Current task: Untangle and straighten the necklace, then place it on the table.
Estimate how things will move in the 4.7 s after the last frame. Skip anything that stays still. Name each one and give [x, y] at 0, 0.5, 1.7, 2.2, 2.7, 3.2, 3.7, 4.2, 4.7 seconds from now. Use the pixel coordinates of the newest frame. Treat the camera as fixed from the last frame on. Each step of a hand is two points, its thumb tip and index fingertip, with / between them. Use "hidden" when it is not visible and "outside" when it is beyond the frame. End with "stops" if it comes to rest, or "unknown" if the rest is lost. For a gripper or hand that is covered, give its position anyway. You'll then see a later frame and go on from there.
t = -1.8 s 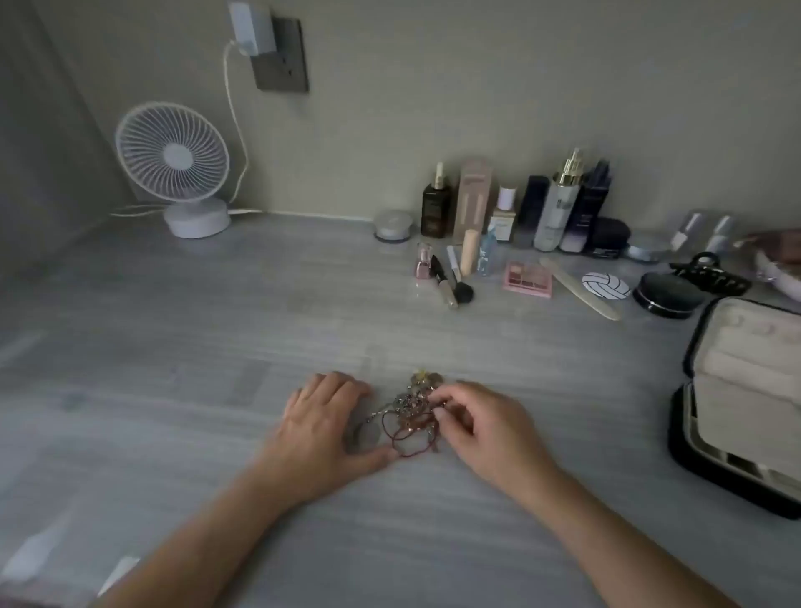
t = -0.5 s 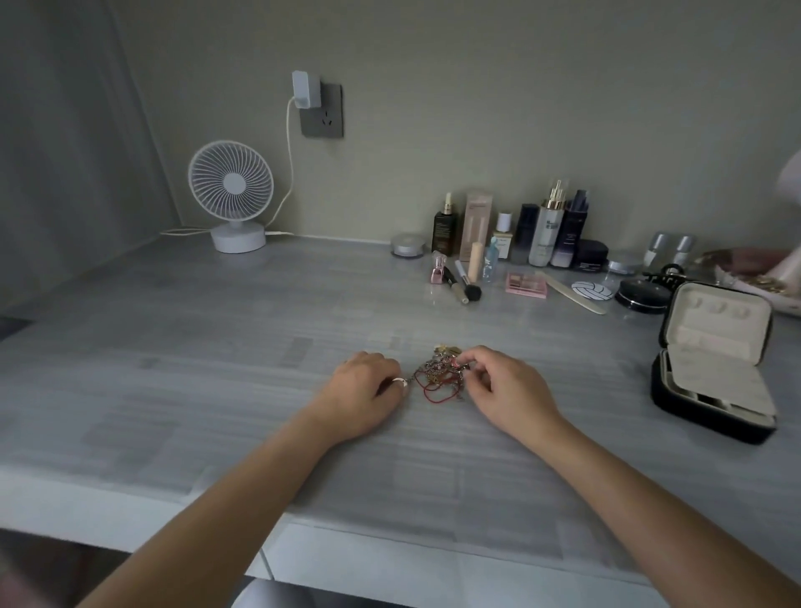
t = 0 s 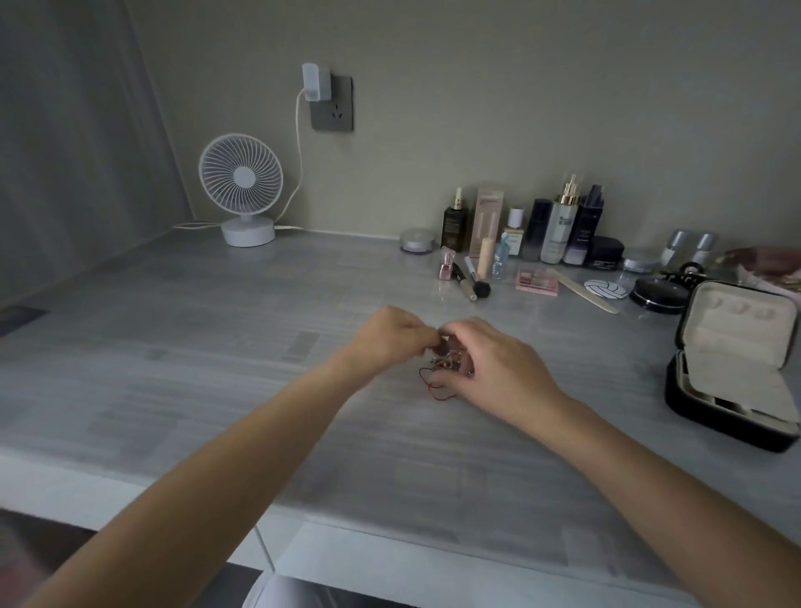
silver necklace with round pendant: [441, 346] [480, 274] [494, 261] [476, 286] [457, 259] [457, 242] [474, 218] [490, 213] [487, 311]
gold necklace with black pendant: [453, 351] [453, 351] [430, 347] [409, 352] [418, 349] [413, 352] [409, 348] [404, 331] [408, 355]
left hand: [441, 338]/[435, 354] [479, 269]/[487, 279] [417, 256]/[416, 273] [413, 273]/[417, 276] [454, 283]/[457, 280] [451, 285]/[441, 291] [440, 282]/[447, 285] [428, 282]/[430, 291] [420, 284]/[423, 290]
right hand: [428, 367]/[435, 334] [494, 252]/[489, 254] [563, 257]/[566, 255] [555, 256]/[555, 252] [467, 213]/[464, 215] [487, 188]/[480, 188] [523, 152]/[520, 151] [566, 131]/[564, 129] [567, 315]/[563, 313]

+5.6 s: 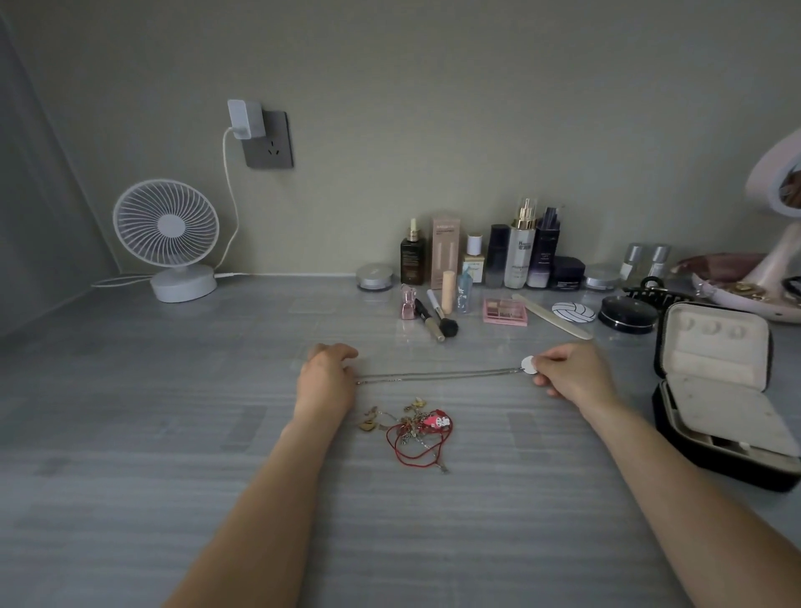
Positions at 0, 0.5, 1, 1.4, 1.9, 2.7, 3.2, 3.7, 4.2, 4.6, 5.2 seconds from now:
gold necklace with black pendant: [376, 422] [376, 422] [397, 399] [427, 399] [446, 368] [447, 378] [458, 380] [459, 376] [461, 370] [464, 374] [465, 336]
left hand: [339, 366]/[349, 349] [379, 399]/[365, 398] [407, 379]/[403, 390] [435, 380]/[433, 395] [444, 363]/[451, 368] [458, 371]/[456, 369] [456, 365]/[449, 372] [441, 365]/[435, 356] [448, 370]/[452, 375] [457, 377]/[470, 386] [409, 333]/[407, 350]
right hand: [537, 360]/[532, 364] [524, 364]/[523, 360] [450, 379]/[448, 371] [422, 398]/[424, 391] [452, 346]/[452, 348] [445, 356]/[447, 354] [457, 360]/[460, 364] [466, 351]/[466, 354] [468, 350]/[469, 353] [465, 355]/[466, 359] [514, 322]/[517, 325]

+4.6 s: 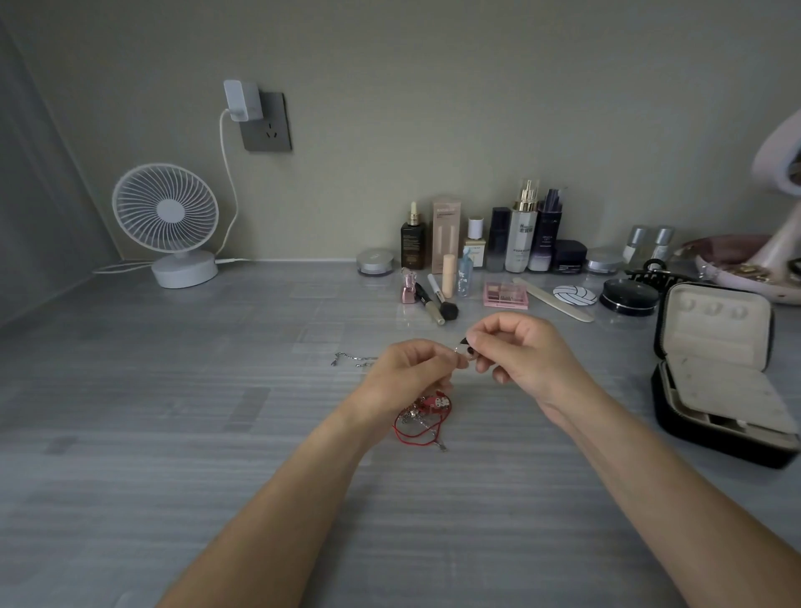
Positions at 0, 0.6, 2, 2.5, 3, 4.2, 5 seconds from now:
gold necklace with black pendant: [463, 353] [463, 317] [443, 371] [450, 372] [487, 359] stops
red cord tangled with chains: [422, 419] [422, 419] [422, 419] [422, 419] [421, 414] [421, 417] [438, 429]
left hand: [456, 357]/[468, 365] [408, 314]/[405, 331] [449, 364]/[452, 377] [449, 367]/[449, 374] [435, 380]/[439, 373] [415, 384]/[422, 381] [468, 405]/[463, 397]
right hand: [464, 335]/[465, 339] [513, 302]/[516, 305] [435, 364]/[429, 379] [447, 359]/[454, 371] [483, 329]/[478, 334] [493, 318]/[486, 322] [489, 320]/[483, 322]

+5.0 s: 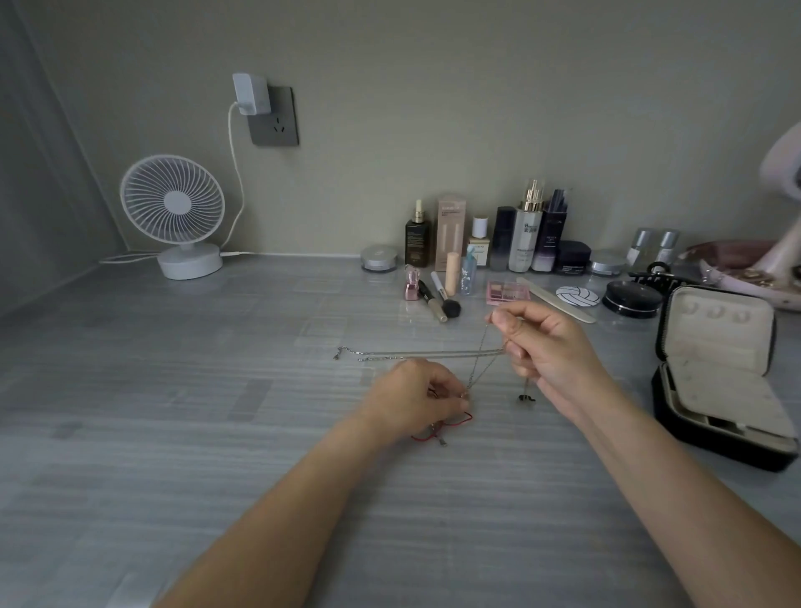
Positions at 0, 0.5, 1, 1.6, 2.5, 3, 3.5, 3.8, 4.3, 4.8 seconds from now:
gold necklace with black pendant: [491, 361] [491, 371] [490, 359] [488, 356] [490, 344] [484, 364] [485, 378] [486, 376] [488, 381] [480, 391]
red cord tangled with chains: [438, 424] [433, 406] [426, 411] stops
left hand: [469, 402]/[464, 393] [452, 362]/[450, 367] [446, 362]/[448, 367] [439, 390]/[431, 387] [429, 368]/[428, 372] [429, 367]/[426, 374] [423, 379]/[410, 391] [414, 384]/[409, 390] [404, 380]/[402, 389] [412, 372]/[409, 381]
right hand: [492, 318]/[485, 320] [474, 336]/[474, 344] [499, 320]/[497, 333] [503, 318]/[503, 333] [522, 318]/[520, 329] [501, 331]/[503, 346] [487, 332]/[492, 343] [516, 308]/[510, 308] [523, 304]/[512, 308] [487, 403]/[509, 403]

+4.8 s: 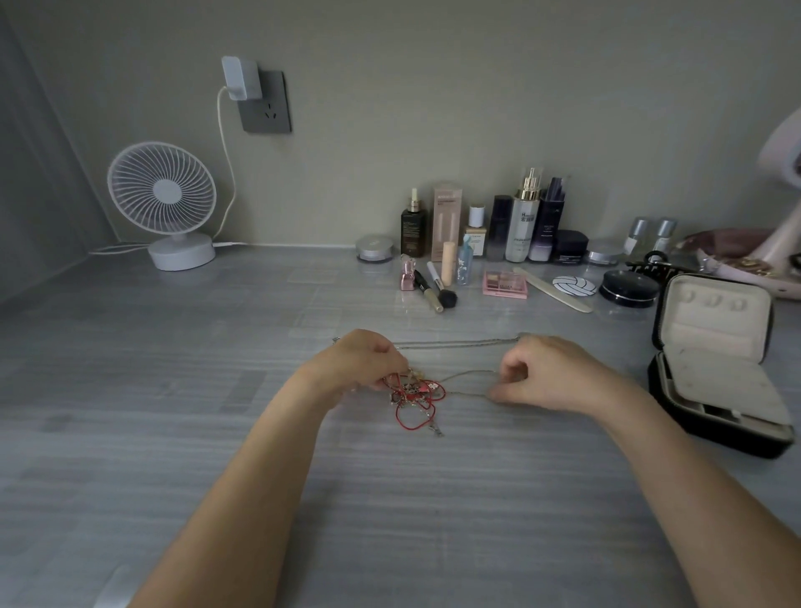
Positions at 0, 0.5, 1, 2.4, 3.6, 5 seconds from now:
gold necklace with black pendant: [476, 381] [454, 366] [473, 372] [489, 406] [487, 407] [483, 401]
red cord tangled with chains: [417, 399] [415, 398] [417, 408] [420, 407] [426, 417] [426, 407]
left hand: [407, 362]/[405, 371] [411, 364]/[408, 370] [442, 372]/[449, 365] [433, 379]/[433, 374] [453, 378]/[456, 377] [465, 351]/[483, 340]
right hand: [483, 393]/[505, 393] [451, 355]/[453, 363] [458, 337]/[456, 347] [475, 322]/[477, 330] [521, 383]/[521, 380] [477, 337]/[482, 333]

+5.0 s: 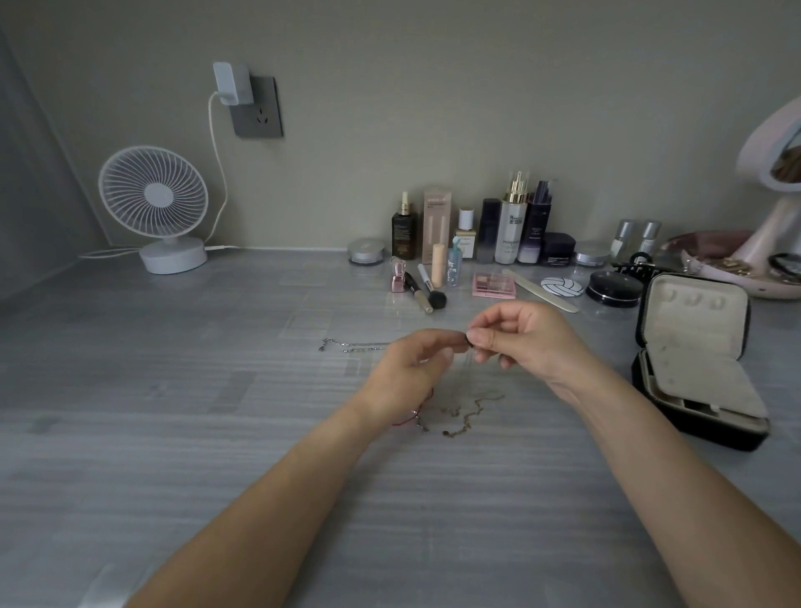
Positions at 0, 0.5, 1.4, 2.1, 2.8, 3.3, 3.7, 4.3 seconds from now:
gold necklace with black pendant: [469, 399] [468, 383] [457, 285] [425, 346] [420, 364] [413, 371] stops
left hand: [452, 350]/[470, 339] [453, 346]/[467, 351] [389, 288]/[400, 300] [348, 338]/[350, 355] [333, 349]/[327, 337] [412, 381]/[412, 369] [408, 383]/[411, 379] [390, 372]/[370, 391]
right hand: [463, 336]/[467, 332] [469, 325]/[461, 315] [529, 280]/[527, 271] [507, 336]/[505, 336] [501, 351]/[498, 348] [427, 379]/[416, 378] [417, 387]/[409, 376] [418, 387]/[408, 379]

